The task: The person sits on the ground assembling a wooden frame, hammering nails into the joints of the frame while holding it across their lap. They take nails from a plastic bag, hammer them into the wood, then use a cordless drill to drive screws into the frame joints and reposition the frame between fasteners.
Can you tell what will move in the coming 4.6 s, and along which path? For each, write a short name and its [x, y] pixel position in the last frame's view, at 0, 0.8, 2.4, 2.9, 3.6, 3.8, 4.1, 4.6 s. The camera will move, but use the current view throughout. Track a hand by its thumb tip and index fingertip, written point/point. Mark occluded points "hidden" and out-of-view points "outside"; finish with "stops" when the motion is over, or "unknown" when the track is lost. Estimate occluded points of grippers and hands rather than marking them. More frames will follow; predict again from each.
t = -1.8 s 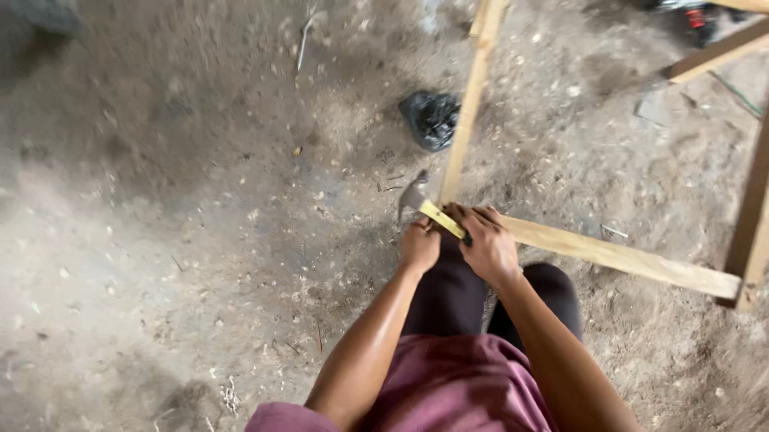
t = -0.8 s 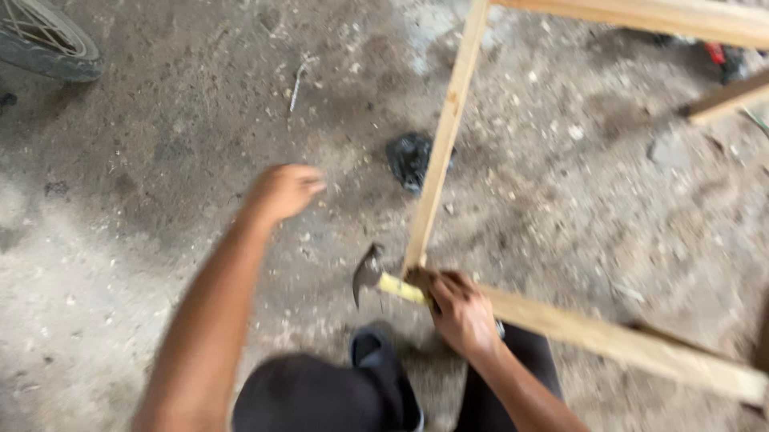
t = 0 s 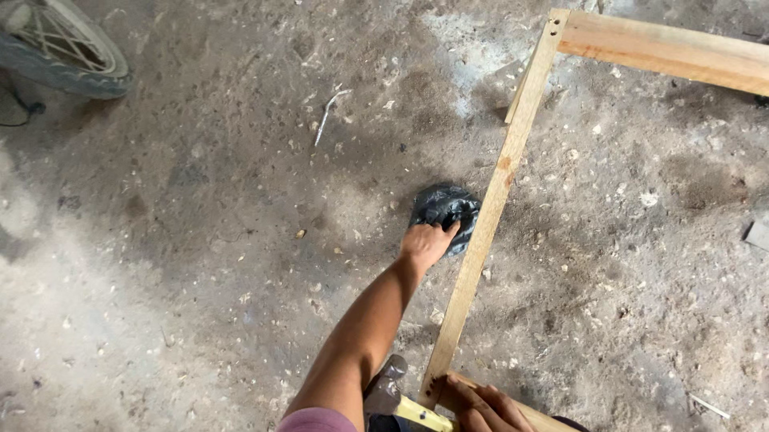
claw hammer with yellow handle: [407, 408] [424, 430] [500, 390] [459, 395] [556, 342] [540, 348] [535, 347] [533, 357]
wooden frame: [455, 324] [462, 351] [486, 330] [477, 323] [460, 356] stops
thin metal nail: hidden hidden hidden [383, 289] [448, 383] stops
right hand: [465, 409]/[461, 397] [474, 423]/[481, 431] [499, 404]/[515, 403] [483, 417]/[499, 422] [509, 397]/[516, 413] [505, 400]/[514, 416] [500, 396]/[512, 416] [495, 396]/[509, 418]

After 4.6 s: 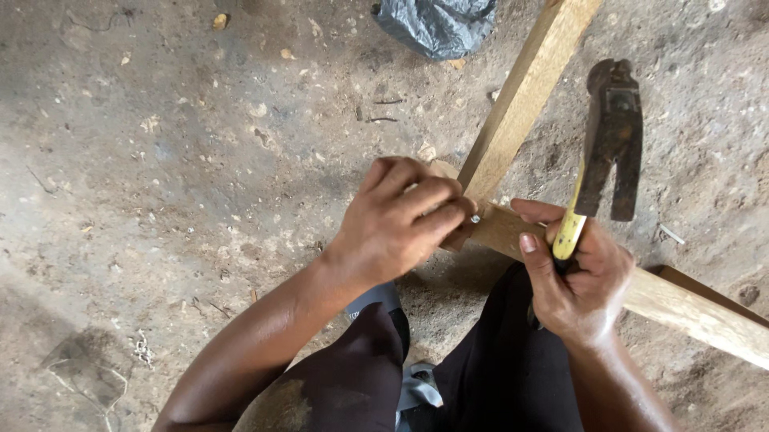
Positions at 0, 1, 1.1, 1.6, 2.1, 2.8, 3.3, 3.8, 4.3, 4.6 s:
claw hammer with yellow handle: [591, 182] [658, 220] [667, 275] [567, 256] [543, 268] [627, 184] [666, 188] [656, 187] [674, 198] [682, 217]
wooden frame: [483, 180] [489, 175] [488, 173] [493, 175] [495, 173] [538, 171] [551, 173] [565, 175] [564, 179] [568, 182]
left hand: [468, 220]/[461, 210] [473, 230]/[461, 149] [476, 231]/[460, 149] [481, 232]/[459, 147] [487, 228]/[463, 141] [508, 220]/[495, 167] [497, 224]/[478, 189] [489, 226]/[477, 175] [504, 230]/[517, 185] [508, 232]/[516, 186]
right hand: [529, 229]/[541, 252] [611, 285]/[600, 278] [613, 319]/[590, 316] [582, 324]/[582, 319] [557, 321]/[572, 308] [556, 265]/[596, 265] [583, 269]/[621, 273] [582, 266]/[614, 277] [599, 273]/[630, 274] [604, 271]/[624, 265]

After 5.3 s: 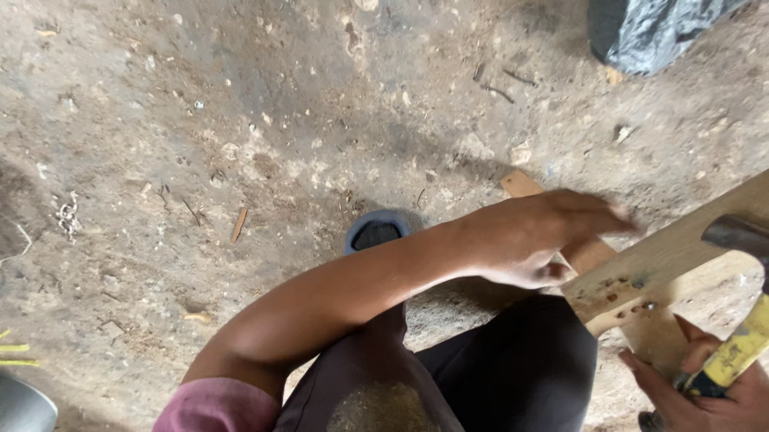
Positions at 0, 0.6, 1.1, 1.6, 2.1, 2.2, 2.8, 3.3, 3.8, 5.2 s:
claw hammer with yellow handle: [756, 325] [684, 294] [744, 386] [628, 386] [656, 383] outside outside outside [764, 364] outside
wooden frame: [664, 265] [636, 259] [636, 259] [638, 262] [645, 249] [641, 252] [589, 245] [585, 243] [632, 236] [647, 241]
thin metal nail: [497, 92] [497, 92] [497, 92] [497, 92] [497, 92] [497, 92] [512, 98] [531, 97] [619, 301] [599, 296]
left hand: [574, 286]/[641, 224] [573, 344]/[635, 200] [575, 318]/[640, 217] [588, 315]/[638, 215] [596, 307]/[629, 204] [592, 314]/[622, 204] [511, 100]/[525, 77] [521, 106]/[530, 82] [624, 307]/[623, 301] [613, 300]/[612, 292]
right hand: [631, 359]/[670, 375] [596, 343]/[646, 350] [688, 379]/[709, 382] [616, 397]/[636, 408] [621, 392]/[639, 410] [649, 406]/[663, 419] [647, 359]/[665, 398] [655, 365]/[671, 399] [656, 343]/[661, 378] [738, 402]/[688, 380]

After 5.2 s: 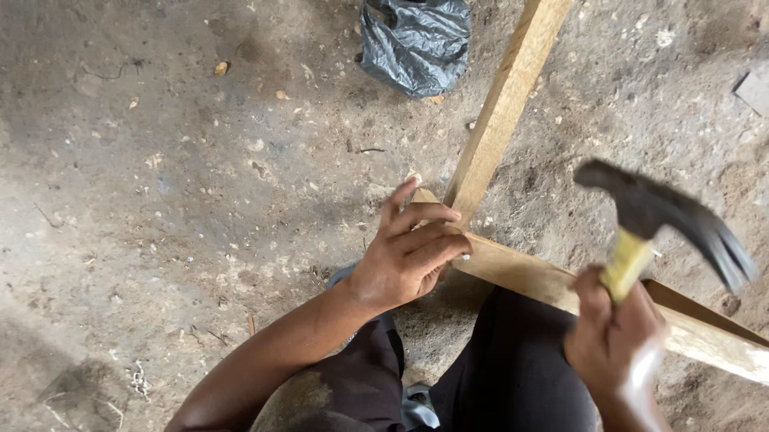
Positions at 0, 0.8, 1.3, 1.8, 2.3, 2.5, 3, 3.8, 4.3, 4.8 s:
claw hammer with yellow handle: [632, 248] [545, 336] [548, 330] [655, 366] [583, 231] [592, 237] [604, 250] [579, 266] [584, 246] [609, 219]
wooden frame: [466, 202] [474, 194] [475, 190] [474, 189] [471, 219] [471, 222] [481, 220] [462, 232] [459, 224] [466, 216]
black plastic bag: [415, 43] [415, 43] [415, 43] [415, 43] [415, 43] [415, 43] [415, 43] [423, 58] [425, 55] [421, 64]
thin metal nail: [463, 256] hidden hidden hidden hidden [360, 171] hidden hidden hidden [348, 167]
thin metal nail: hidden hidden hidden hidden hidden hidden hidden hidden [403, 77] [412, 121]
left hand: [471, 253]/[468, 248] [476, 245]/[477, 244] [477, 246]/[479, 239] [473, 240]/[473, 237] [374, 165]/[368, 165] [367, 170]/[370, 169] [391, 136]/[385, 118] [408, 81]/[407, 79] [404, 82]/[396, 81] [356, 230]/[368, 223]
right hand: [597, 284]/[580, 286] [541, 353]/[568, 332] [542, 352]/[567, 323] [568, 349]/[560, 344] [518, 286]/[560, 287] [540, 277]/[561, 288] [540, 272]/[566, 282] [530, 287]/[549, 294] [532, 280]/[550, 287] [547, 266]/[561, 288]

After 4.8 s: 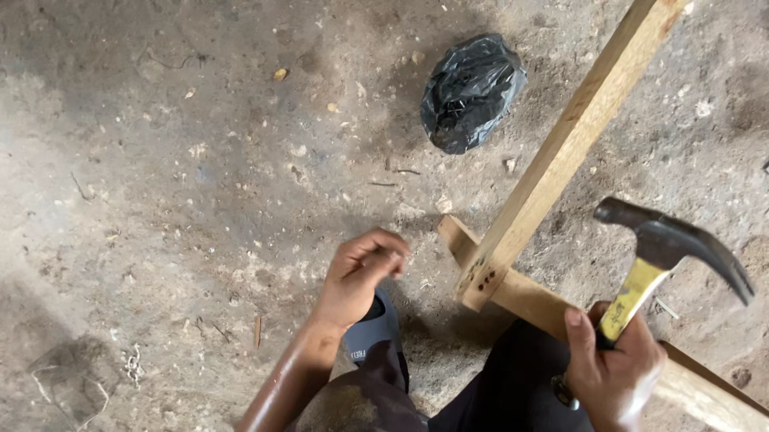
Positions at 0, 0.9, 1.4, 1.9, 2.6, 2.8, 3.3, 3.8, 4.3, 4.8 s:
claw hammer with yellow handle: [646, 275] [636, 265] [634, 264] [619, 277] [639, 423] [617, 351] outside outside [605, 347] outside
wooden frame: [500, 250] [497, 244] [497, 242] [504, 244] [508, 246] [507, 253] [517, 244] [521, 242] stops
thin metal nail: [463, 148] [494, 290] [496, 300] [489, 303] [488, 302] [479, 298] stops
left hand: [395, 247]/[407, 242] [484, 293]/[486, 288] [486, 304]/[487, 288] [485, 295]/[487, 282] [501, 320]/[500, 271] [496, 327]/[486, 232] [504, 279]/[490, 219] [511, 281]/[492, 215] stops
right hand: [579, 312]/[588, 336] [573, 308]/[583, 329] [589, 306]/[581, 323] [591, 327]/[586, 335] [589, 402]/[595, 394] [604, 396]/[595, 389] [600, 394]/[612, 380] [601, 398]/[614, 386] [593, 388]/[607, 380] [612, 401]/[625, 395]

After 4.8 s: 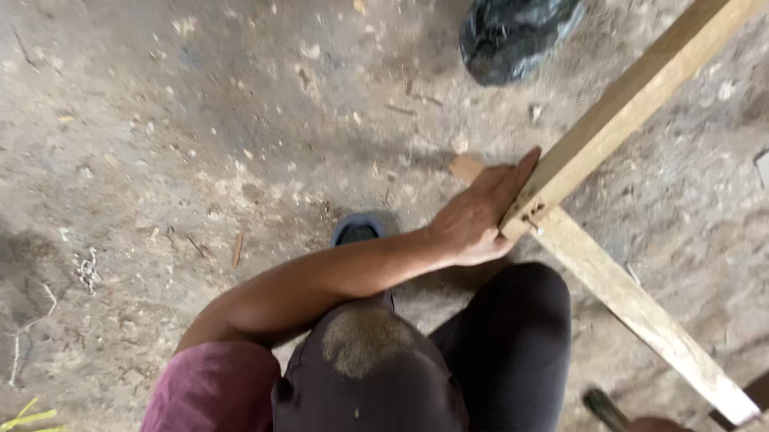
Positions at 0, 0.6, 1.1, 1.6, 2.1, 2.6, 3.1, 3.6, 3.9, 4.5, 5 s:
claw hammer with yellow handle: [604, 409] [606, 399] [662, 298] [573, 284] [681, 325] [565, 255] [645, 236] [635, 228] [631, 230] [611, 225] [581, 224]
wooden frame: [548, 188] [550, 182] [558, 182] [554, 174] [555, 167] [553, 170] [562, 180] [562, 197] [559, 197] [556, 201] [542, 198]
left hand: [522, 227]/[528, 152] [522, 222]/[528, 147] [523, 220]/[531, 148] [526, 214]/[529, 147] [528, 211]/[527, 143] [523, 212]/[529, 140] [504, 200]/[520, 173] [513, 201]/[524, 179] [512, 213]/[527, 179] [419, 116]/[421, 93] [410, 131]/[402, 123]
right hand: [589, 344]/[600, 340] [611, 349]/[625, 349] [603, 332]/[615, 335] [576, 336]/[587, 340] [586, 331]/[597, 339] [560, 327]/[571, 339] [552, 273]/[614, 261] [562, 268]/[603, 249] [562, 264]/[601, 260] [554, 267]/[593, 266] [543, 264]/[578, 247]

